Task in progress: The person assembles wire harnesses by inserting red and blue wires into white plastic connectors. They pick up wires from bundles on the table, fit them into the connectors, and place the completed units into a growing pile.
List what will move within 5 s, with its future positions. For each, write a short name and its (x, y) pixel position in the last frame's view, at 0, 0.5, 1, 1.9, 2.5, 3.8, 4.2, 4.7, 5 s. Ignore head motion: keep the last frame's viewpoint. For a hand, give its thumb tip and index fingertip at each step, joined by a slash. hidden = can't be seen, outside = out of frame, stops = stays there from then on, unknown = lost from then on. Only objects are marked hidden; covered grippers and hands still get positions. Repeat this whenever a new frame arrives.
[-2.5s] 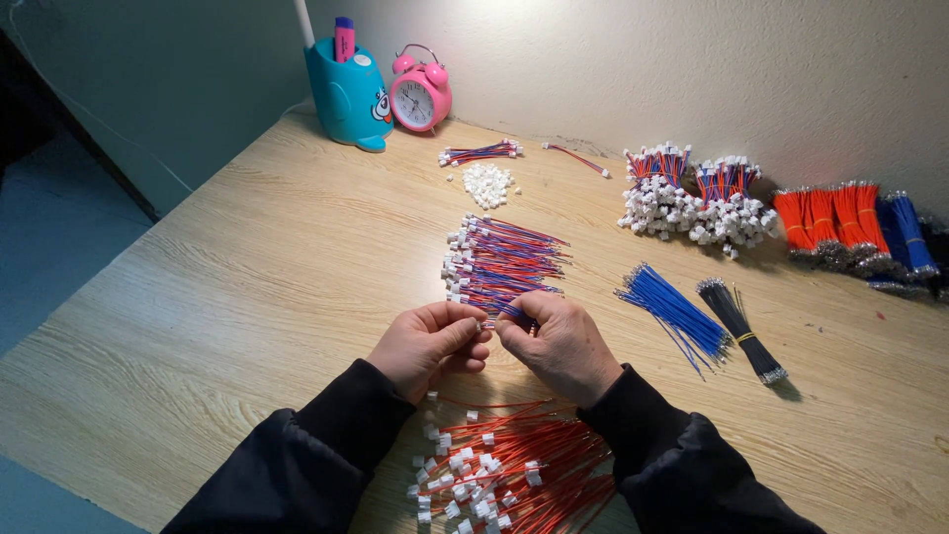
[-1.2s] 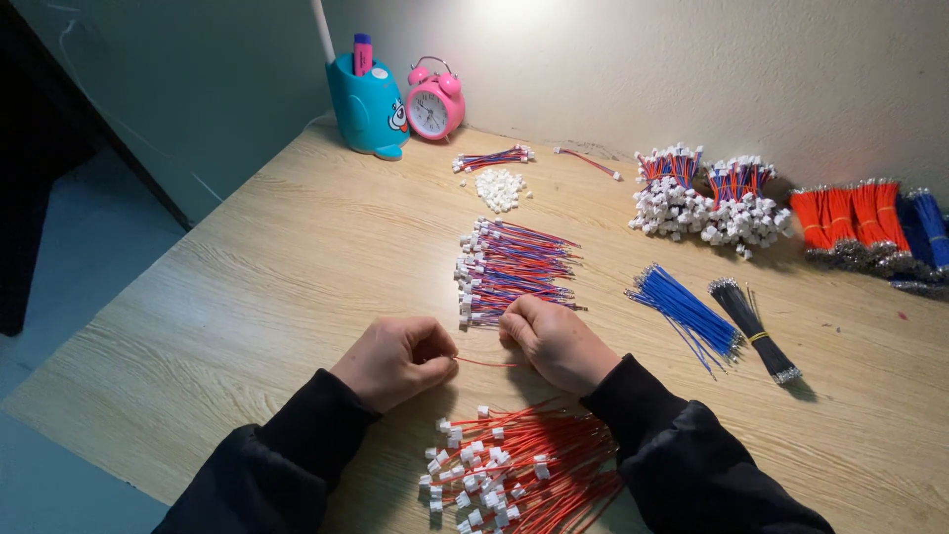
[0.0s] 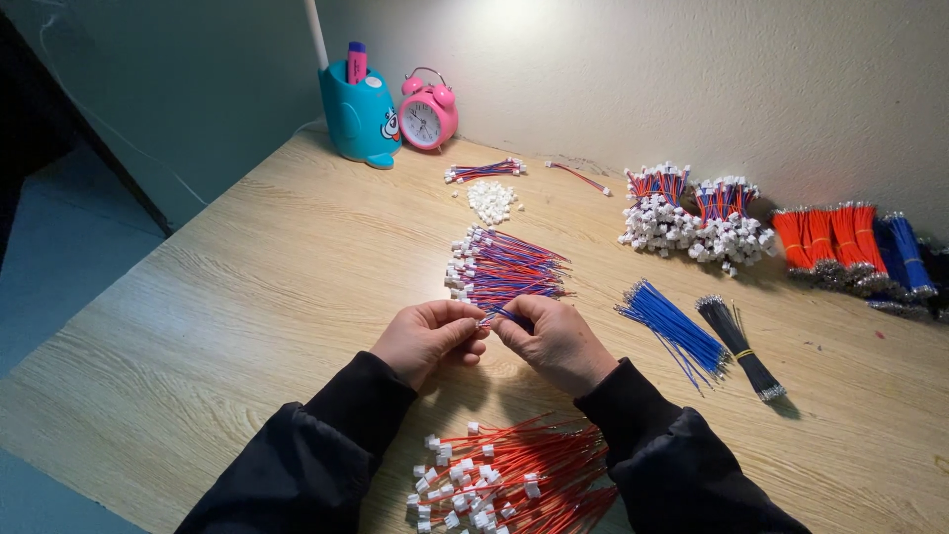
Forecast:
small bunch of blue wires: (510, 316) (510, 316) (508, 318) (544, 317) (509, 366) (512, 356) (501, 339) stops
red wire with white connector: hidden hidden hidden hidden (483, 378) (490, 364) (495, 359) (499, 369) (492, 359)
left hand: (475, 322)/(481, 315) (476, 322)/(483, 314) (478, 325)/(483, 317) (472, 425)/(479, 403) (469, 380)/(475, 375) (486, 363)/(488, 365) (476, 348)/(478, 351) (484, 359)/(488, 351) (485, 358)/(488, 349)
right hand: (502, 325)/(500, 328) (502, 325)/(501, 327) (495, 325)/(497, 326) (539, 320)/(530, 323) (489, 381)/(493, 375) (497, 369)/(496, 370) (502, 341)/(496, 349) (492, 354)/(490, 355) (493, 351)/(494, 355)

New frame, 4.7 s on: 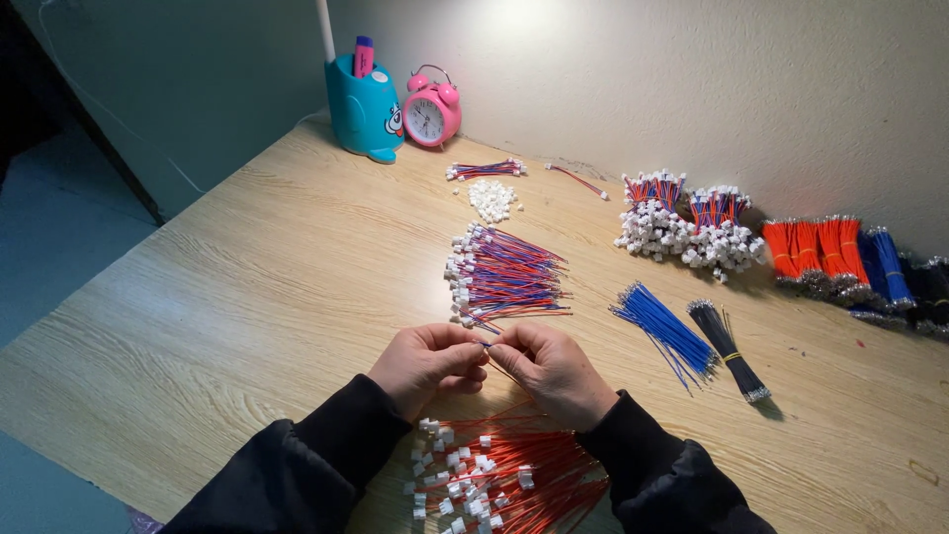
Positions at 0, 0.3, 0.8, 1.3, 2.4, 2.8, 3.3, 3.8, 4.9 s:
small bunch of blue wires: (498, 338) (498, 336) (501, 338) (502, 339) (500, 339) (563, 291) (488, 348) (490, 345) (481, 327)
red wire with white connector: (495, 362) (489, 352) (484, 347) (484, 346) (481, 343) (500, 330) (500, 330) hidden hidden
red wire with white connector: hidden hidden hidden hidden hidden hidden (460, 424) (472, 396) (473, 331)
left hand: (481, 352)/(484, 344) (482, 351)/(485, 343) (471, 341)/(479, 333) (471, 342)/(478, 329) (475, 344)/(479, 330) (452, 312)/(454, 299) (432, 431)/(432, 419) (433, 401)/(437, 391) (459, 332)/(463, 319)
right hand: (489, 347)/(487, 348) (490, 345)/(491, 348) (498, 349)/(500, 352) (500, 353)/(499, 360) (489, 347)/(489, 352) (555, 288)/(542, 289) (482, 359)/(484, 373) (488, 358)/(482, 365) (485, 337)/(484, 337)

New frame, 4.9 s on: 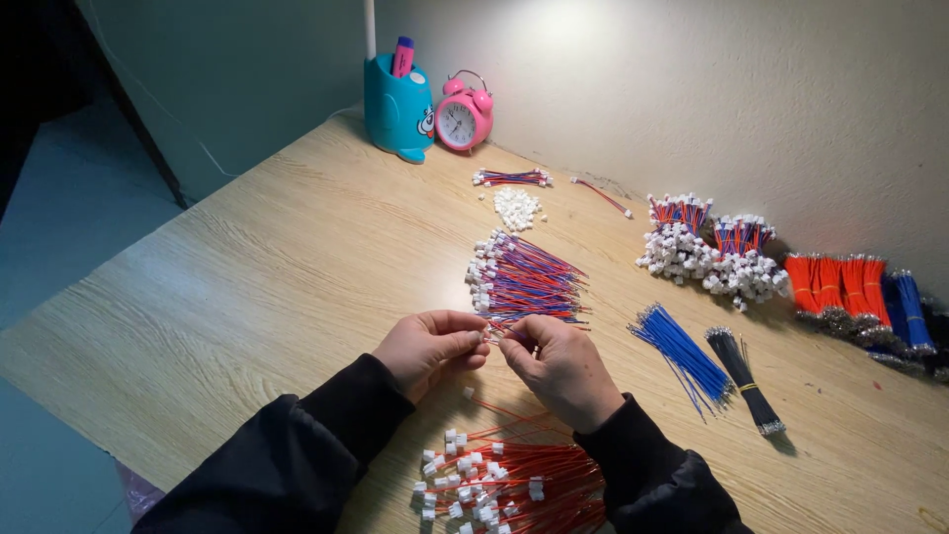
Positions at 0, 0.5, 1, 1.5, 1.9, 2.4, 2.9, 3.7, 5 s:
small bunch of blue wires: (503, 334) (506, 334) (507, 333) (507, 333) (509, 333) (505, 334) (525, 339) (506, 364) (500, 361)
red wire with white connector: hidden hidden hidden hidden hidden hidden (504, 409) (491, 363) (489, 361)
left hand: (479, 337)/(483, 324) (477, 336)/(481, 321) (478, 336)/(482, 323) (478, 338)/(482, 324) (479, 338)/(481, 325) (484, 344)/(486, 327) (472, 397)/(481, 366) (483, 366)/(485, 348) (480, 362)/(483, 347)
right hand: (506, 344)/(505, 344) (508, 343)/(506, 347) (506, 337)/(507, 349) (505, 339)/(509, 352) (503, 342)/(506, 351) (501, 340)/(502, 348) (528, 342)/(526, 342) (514, 361)/(509, 363) (508, 360)/(503, 364)

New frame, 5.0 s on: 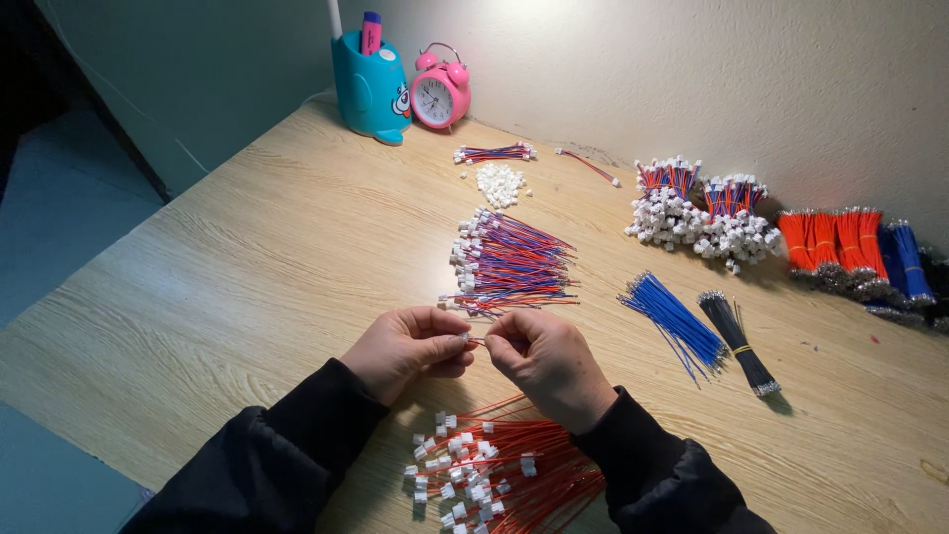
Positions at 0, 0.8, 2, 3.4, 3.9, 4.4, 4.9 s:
thick bunch of blue wires: hidden hidden hidden (644, 342) (639, 367) (598, 343) (724, 289)
loose pile of blue wires: (675, 320) (675, 320) (661, 303) (667, 300) (711, 294) (697, 320) (697, 320)
red wire with white connector: (474, 341) (474, 340) (504, 309) hidden hidden hidden hidden
left hand: (466, 344)/(469, 328) (464, 340)/(468, 326) (472, 296)/(477, 276) (616, 333)/(610, 329) (605, 338)/(591, 342) (569, 338)/(580, 325) (556, 334)/(577, 311)
right hand: (492, 339)/(488, 344) (488, 344)/(491, 346) (641, 321)/(653, 303) (675, 341)/(635, 331) (658, 328)/(643, 318) (610, 356)/(623, 355) (721, 301)/(708, 303)

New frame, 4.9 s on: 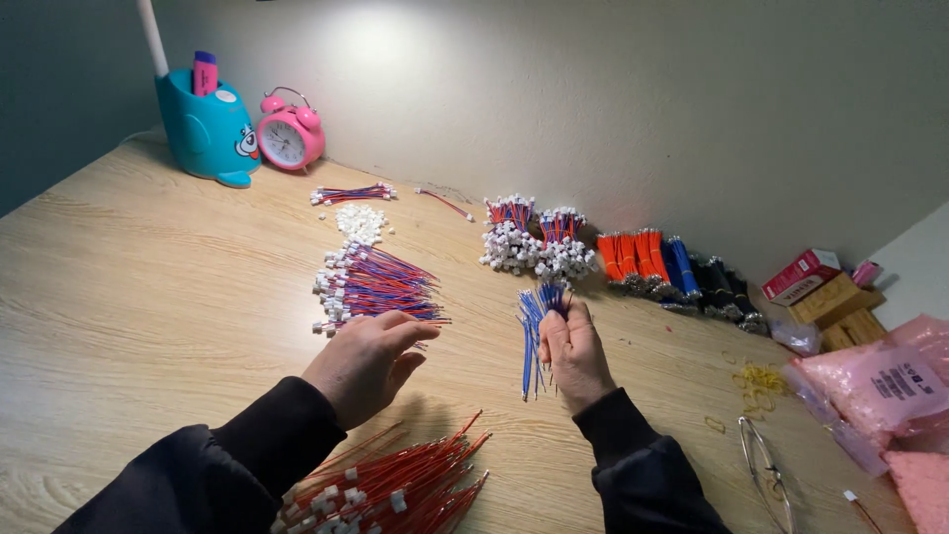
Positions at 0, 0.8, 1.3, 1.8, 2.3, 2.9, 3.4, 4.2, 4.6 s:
thick bunch of blue wires: (553, 301) (479, 310) (388, 345) (388, 514) (385, 480) (376, 325) (388, 328) stops
red wire with white connector: hidden hidden (338, 456) (345, 448) (388, 366) (361, 336) (367, 343) stops
pile of red wires with white connectors: (385, 488) (385, 488) (385, 488) (387, 525) (379, 483) stops
left hand: (418, 361)/(435, 337) (422, 329)/(433, 299) (350, 346)/(348, 306) (287, 477)/(292, 485) (343, 372)/(349, 368) (359, 337)/(361, 332) (361, 342)/(366, 335) (351, 345)/(357, 323) (352, 347)/(358, 324)
right hand: (552, 311)/(543, 315) (475, 325)/(463, 325) (379, 352)/(372, 359) outside/(356, 497) (365, 533)/(359, 458) (367, 335)/(378, 347) (373, 336)/(378, 344) (375, 347)/(378, 341) (379, 348)/(382, 345)

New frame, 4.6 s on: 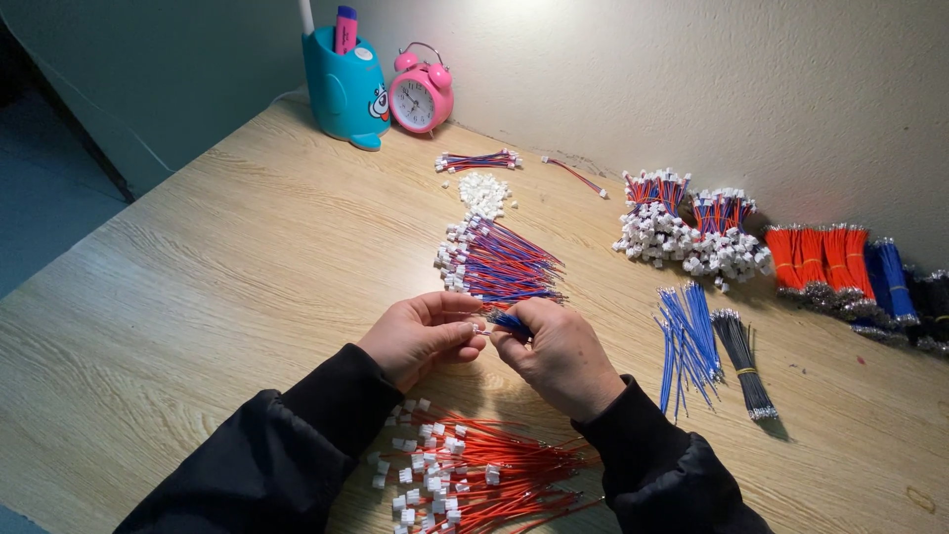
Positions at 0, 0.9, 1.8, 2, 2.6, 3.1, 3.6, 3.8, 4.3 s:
thick bunch of blue wires: (510, 323) (518, 321) (517, 322) (518, 322) (504, 325) (532, 298) (490, 340) (493, 319) (495, 336)
red wire with white connector: (485, 329) (487, 331) (486, 331) (487, 331) (483, 328) (492, 307) (497, 315) hidden hidden
red wire with white connector: hidden hidden hidden hidden hidden hidden (472, 420) (473, 422) (484, 378)
left hand: (472, 330)/(478, 305) (470, 327)/(474, 306) (471, 326)/(475, 306) (470, 326)/(475, 306) (470, 326)/(474, 305) (467, 311)/(468, 286) (428, 397)/(426, 367) (432, 411)/(430, 399) (441, 366)/(440, 361)
right hand: (501, 337)/(504, 333) (506, 334)/(507, 337) (498, 330)/(502, 338) (502, 331)/(507, 336) (495, 334)/(498, 335) (533, 307)/(513, 311) (482, 351)/(485, 352) (486, 331)/(489, 330) (482, 347)/(483, 356)

